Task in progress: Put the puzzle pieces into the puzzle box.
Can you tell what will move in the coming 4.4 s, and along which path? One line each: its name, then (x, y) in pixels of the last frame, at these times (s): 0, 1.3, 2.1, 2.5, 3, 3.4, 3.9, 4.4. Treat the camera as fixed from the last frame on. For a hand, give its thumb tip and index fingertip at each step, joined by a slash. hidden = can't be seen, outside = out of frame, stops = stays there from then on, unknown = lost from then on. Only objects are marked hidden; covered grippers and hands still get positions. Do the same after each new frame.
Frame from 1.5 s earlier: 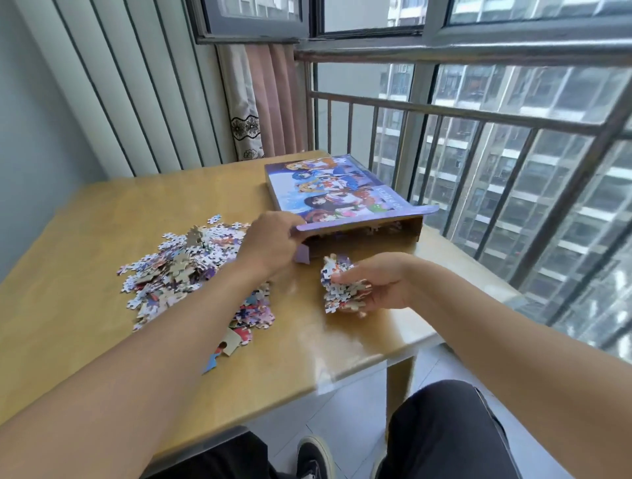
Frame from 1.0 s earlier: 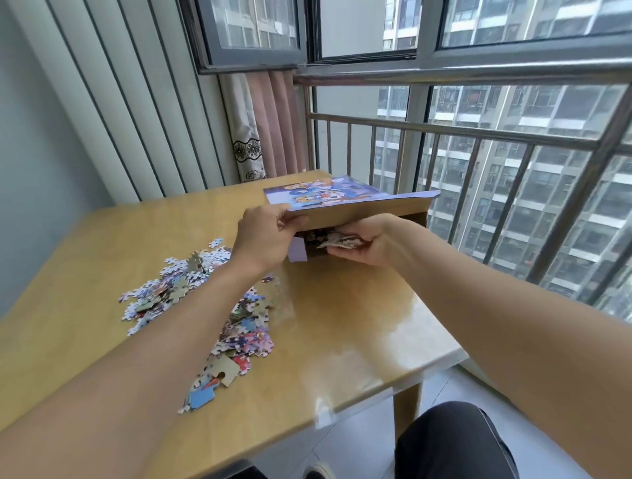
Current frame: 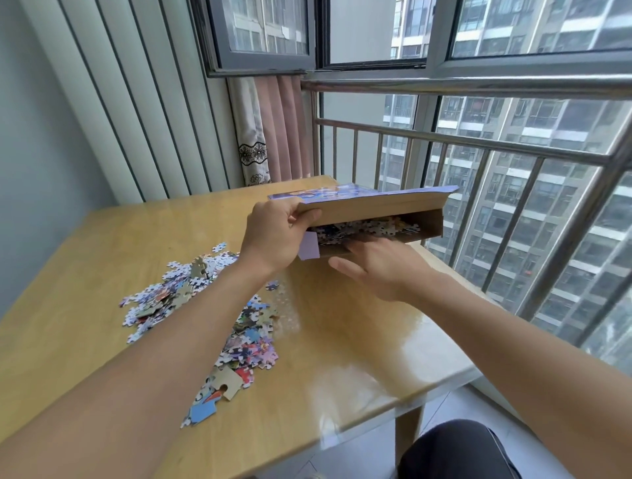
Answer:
purple illustrated puzzle box: (360, 207) (349, 230) (349, 230) (349, 230) (349, 230) (349, 230) (349, 230) (341, 230)
pile of puzzle pieces: (205, 316) (204, 336) (193, 338) (202, 330) stops
handful of puzzle pieces: hidden hidden (186, 291) (215, 272) (238, 289) (233, 288) (263, 326) (352, 341)
left hand: (316, 208)/(314, 206) (174, 294)/(169, 278) (161, 280)/(164, 270) (172, 286)/(176, 269) (214, 303)/(215, 302) (212, 290)/(210, 277) (225, 295)/(235, 281) (321, 277)/(323, 276)
right hand: (332, 257)/(345, 258) (157, 276)/(187, 274) (175, 309)/(183, 296) (194, 287)/(218, 263) (217, 296)/(238, 285) (219, 298)/(228, 288) (256, 341)/(258, 319) (346, 353)/(344, 331)

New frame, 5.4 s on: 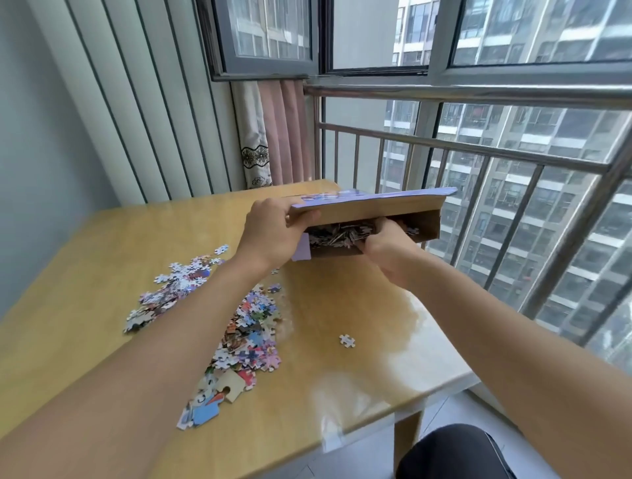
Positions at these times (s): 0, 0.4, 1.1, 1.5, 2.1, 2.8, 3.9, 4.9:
purple illustrated puzzle box: (360, 210) (362, 193) (358, 166) (345, 225) (340, 233) stops
pile of puzzle pieces: (212, 326) (212, 326) (212, 326) (212, 326) (212, 326) (193, 334) (192, 344) (181, 354)
handful of puzzle pieces: (346, 236) (333, 216) hidden hidden hidden hidden hidden hidden
handful of puzzle pieces: hidden hidden hidden hidden hidden hidden (213, 337) (231, 328)
white puzzle piece: (347, 341) (347, 341) (347, 341) (347, 341) (304, 349) hidden hidden hidden
left hand: (316, 208)/(313, 207) (311, 183)/(306, 192) (296, 137)/(298, 136) (315, 244)/(314, 245) (272, 283)/(293, 260) (209, 366)/(186, 303) (217, 350)/(173, 292) (238, 454)/(195, 313)
right hand: (359, 241)/(359, 226) (361, 244)/(353, 220) (359, 187)/(351, 191) (357, 356)/(352, 331) (309, 352)/(310, 346) (203, 316)/(239, 314) (163, 346)/(203, 326) (210, 327)/(226, 316)

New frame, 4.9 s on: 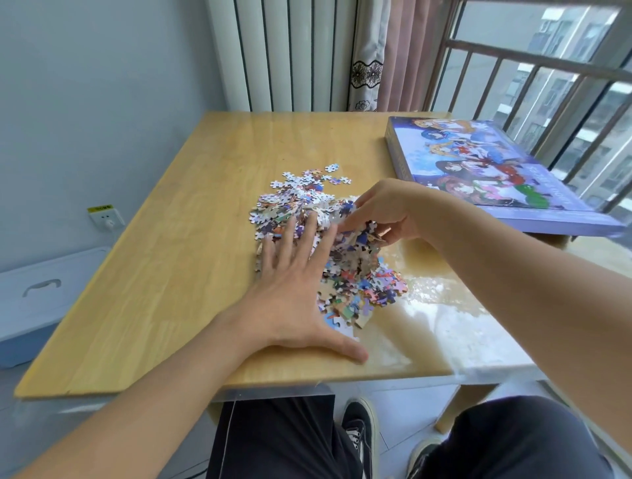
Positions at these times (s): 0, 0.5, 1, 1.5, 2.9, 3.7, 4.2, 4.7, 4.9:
purple illustrated puzzle box: (472, 170) (472, 170) (472, 170) (504, 146) (523, 139) (516, 104) (466, 157) (473, 170) (473, 170)
pile of puzzle pieces: (321, 252) (344, 240) (344, 240) (344, 240) (344, 240) (344, 240) (344, 240) (344, 240) (321, 245)
handful of puzzle pieces: (355, 242) (383, 208) (466, 266) (517, 178) (511, 144) hidden hidden hidden hidden
left hand: (368, 355)/(332, 217) (364, 252)/(334, 183) (435, 233)/(443, 196) (483, 135)/(464, 151) (495, 107)/(492, 111) (481, 51)/(475, 62) (457, 143)/(442, 164) (331, 168)/(317, 153) (301, 188)/(270, 185)
right hand: (337, 236)/(351, 230) (368, 196)/(372, 200) (456, 258)/(449, 262) (512, 166)/(514, 170) (499, 167)/(491, 156) (573, 134)/(552, 137) (520, 175)/(518, 184) (375, 190)/(380, 173) (342, 191)/(366, 201)

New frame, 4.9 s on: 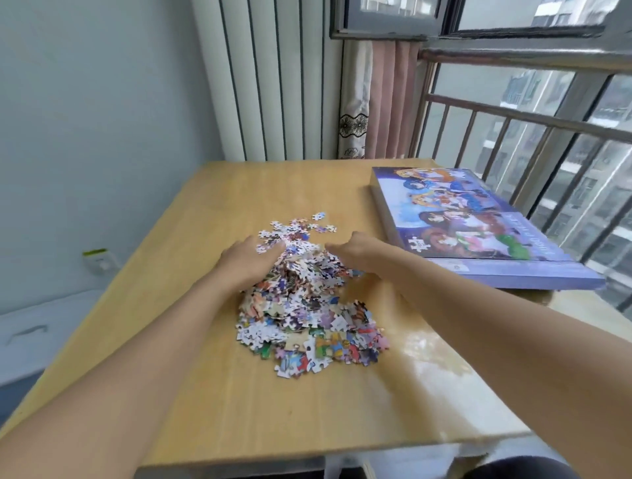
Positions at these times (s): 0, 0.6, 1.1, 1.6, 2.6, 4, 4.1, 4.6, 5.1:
pile of puzzle pieces: (301, 301) (292, 295) (291, 302) (293, 300) (293, 296) (284, 295) (285, 295) (302, 283) (302, 283)
handful of puzzle pieces: hidden hidden hidden hidden (332, 305) (319, 286) (327, 278) (334, 273) (354, 280)
left hand: (285, 240)/(257, 236) (265, 239)/(271, 224) (273, 243)/(280, 232) (279, 356)/(295, 248) (304, 377)/(297, 249) (322, 317)/(293, 235) (321, 310)/(297, 240) (325, 275)/(321, 268) (311, 253)/(311, 250)
right hand: (325, 243)/(350, 250) (288, 217)/(298, 210) (273, 251)/(276, 244) (358, 357)/(315, 261) (300, 286)/(343, 280) (310, 287)/(311, 267) (319, 277)/(318, 261) (319, 258)/(318, 261) (341, 265)/(345, 267)

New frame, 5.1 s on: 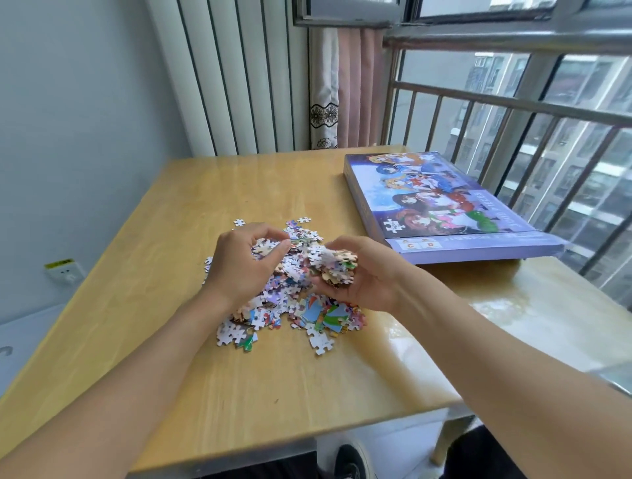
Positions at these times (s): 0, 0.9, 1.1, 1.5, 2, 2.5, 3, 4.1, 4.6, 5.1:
purple illustrated puzzle box: (428, 202) (424, 193) (431, 185) (446, 175) (451, 177) (454, 176) (458, 175) (426, 186) stops
handful of puzzle pieces: (333, 265) (456, 277) (473, 235) (467, 193) (451, 199) (449, 195) (464, 188) (449, 218) stops
dark puzzle piece: hidden hidden hidden hidden hidden hidden (467, 271) (457, 276) (459, 221) hidden
white puzzle piece: hidden hidden hidden hidden hidden (588, 261) (588, 261) (588, 261) (588, 261) (484, 285)
left hand: (287, 241)/(287, 239) (397, 207)/(393, 205) (399, 184)/(399, 180) (407, 162)/(411, 160) (412, 161)/(396, 177) (411, 155)/(396, 170) (410, 151)/(404, 165) (392, 181)/(378, 206) (391, 181)/(376, 205) (391, 188)/(379, 213)
right hand: (318, 251)/(323, 253) (439, 264)/(433, 267) (455, 222)/(451, 228) (490, 168)/(461, 170) (467, 208)/(455, 199) (467, 202)/(461, 199) (461, 215)/(449, 204) (457, 281)/(456, 274) (461, 222)/(462, 221) (455, 285)/(458, 284)

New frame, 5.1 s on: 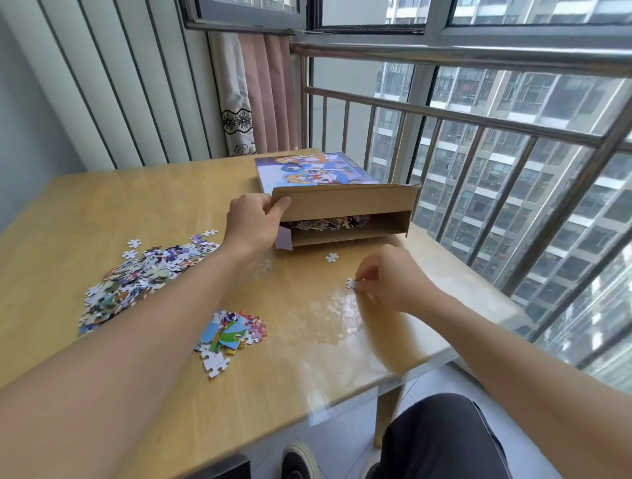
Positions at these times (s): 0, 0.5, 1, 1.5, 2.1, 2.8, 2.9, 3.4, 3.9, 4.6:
purple illustrated puzzle box: (329, 192) (323, 194) (321, 201) stops
pile of puzzle pieces: (160, 286) (160, 286) (160, 286) (155, 311) (159, 323) (166, 323) (161, 323) (171, 324) (173, 324) (176, 319)
handful of puzzle pieces: hidden hidden hidden hidden (187, 284) (184, 288) (187, 289) (188, 287) (172, 281) (180, 259)
white puzzle piece: (351, 283) (243, 301) (243, 301) (243, 301) (243, 301) (243, 301) (243, 301) (243, 301) hidden hidden
white puzzle piece: (332, 258) (270, 270) hidden hidden hidden hidden hidden hidden hidden hidden
left hand: (284, 195)/(277, 220) (278, 205)/(257, 232) (147, 228)/(143, 219) (139, 270)/(142, 251) (132, 260)/(145, 243) (141, 272)/(145, 252) (146, 290)/(146, 249) (169, 314)/(153, 257) (155, 288)/(149, 267) (124, 259)/(129, 255)
right hand: (354, 282)/(357, 280) (278, 290)/(279, 277) (188, 247)/(181, 222) (129, 266)/(166, 261) (154, 282)/(173, 272) (143, 320)/(169, 279) (150, 311)/(167, 274) (156, 299)/(177, 282) (155, 310)/(165, 270) (161, 255)/(173, 248)

